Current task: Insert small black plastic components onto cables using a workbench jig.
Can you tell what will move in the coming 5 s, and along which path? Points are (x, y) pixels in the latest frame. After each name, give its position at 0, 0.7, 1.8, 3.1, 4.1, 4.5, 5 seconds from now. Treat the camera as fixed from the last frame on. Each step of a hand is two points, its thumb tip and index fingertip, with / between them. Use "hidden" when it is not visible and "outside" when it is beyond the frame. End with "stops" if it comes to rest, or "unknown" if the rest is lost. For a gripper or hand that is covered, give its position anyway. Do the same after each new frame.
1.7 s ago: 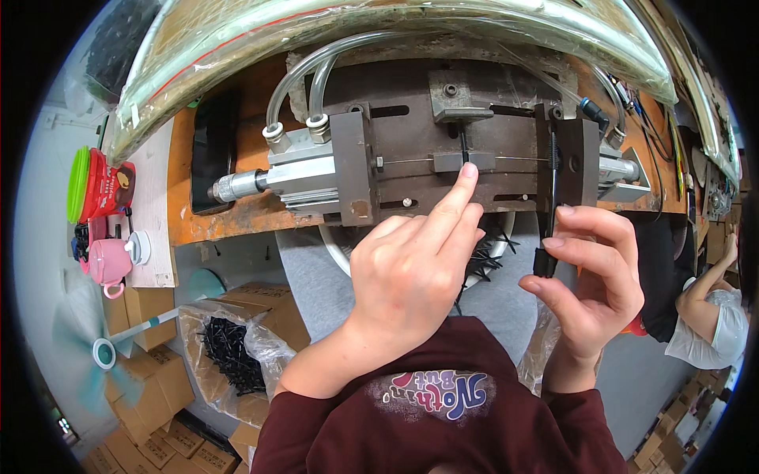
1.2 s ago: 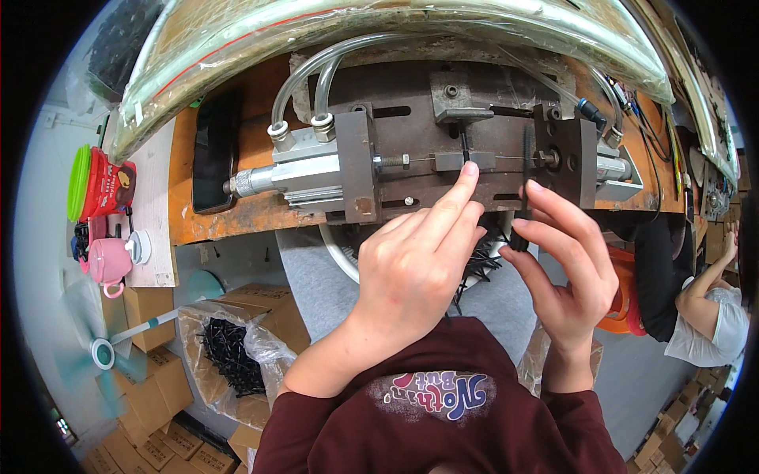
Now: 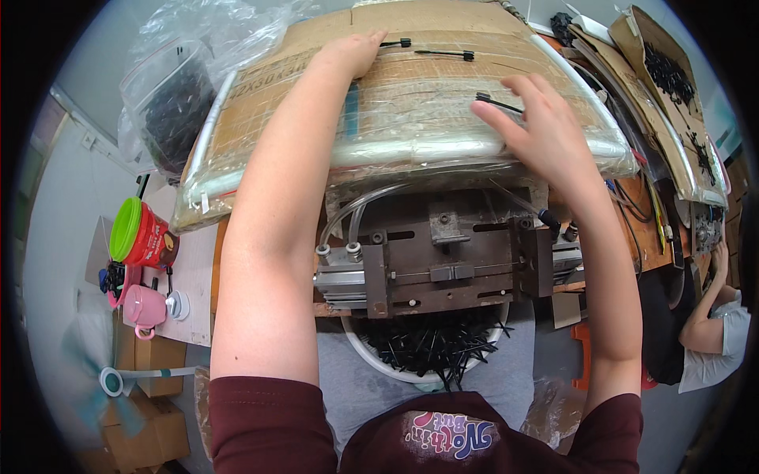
black plastic stem with cap: (500, 104) (487, 254) (452, 286) hidden hidden hidden hidden
black plastic stem with cap: (391, 44) (385, 86) (442, 362) (458, 341) (447, 287) hidden hidden
black plastic stem with cap: (373, 69) (376, 92) (401, 378) (392, 317) (429, 277) (453, 267) (451, 261)
black plastic stem with cap: (446, 53) (446, 53) hidden hidden hidden (434, 62) (480, 125)
left hand: (359, 53)/(376, 37) (357, 97)/(363, 82) (388, 341)/(408, 324) (434, 346)/(426, 281) (440, 353)/(438, 326) (455, 331)/(456, 313) (455, 325)/(456, 308)
right hand: (487, 107)/(509, 89) (494, 319)/(492, 297) (473, 395)/(465, 359) (466, 384)/(465, 367) (474, 83)/(458, 53) (456, 65)/(452, 64) (499, 166)/(490, 140)

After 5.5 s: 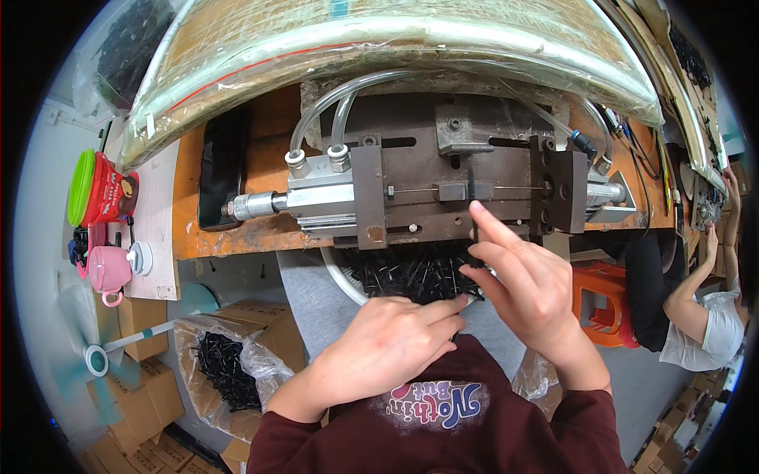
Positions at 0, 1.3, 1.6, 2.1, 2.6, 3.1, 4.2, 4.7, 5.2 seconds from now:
black plastic stem with cap: hidden hidden hidden hidden hidden hidden (449, 294) (455, 295) (466, 183)
left hand: (448, 343)/(452, 320) (151, 228)/(141, 223) (146, 207)/(147, 204) (149, 190)/(150, 184) (128, 205)/(125, 201) (377, 342)/(373, 321) (418, 351)/(426, 331) (425, 352)/(435, 330) (461, 265)/(464, 246)
right hand: (476, 266)/(486, 250) outside outside outside (524, 4)/outside (453, 205)/(436, 209) (464, 254)/(446, 261) (465, 263)/(449, 271) (507, 272)/(503, 257)

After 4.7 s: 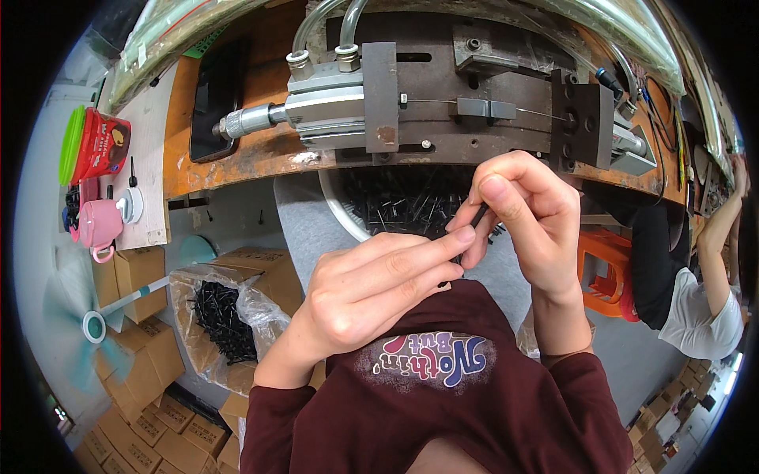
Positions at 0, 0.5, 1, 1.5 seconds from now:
black plastic stem with cap: (474, 220) (485, 105) (484, 93) hidden
left hand: (436, 288)/(449, 261) (478, 193)/(483, 170) (483, 180)/(486, 154) (415, 230)/(410, 223)
right hand: (488, 181)/(468, 190) (528, 205)/(524, 188) (475, 263)/(493, 222) (447, 235)/(464, 181)

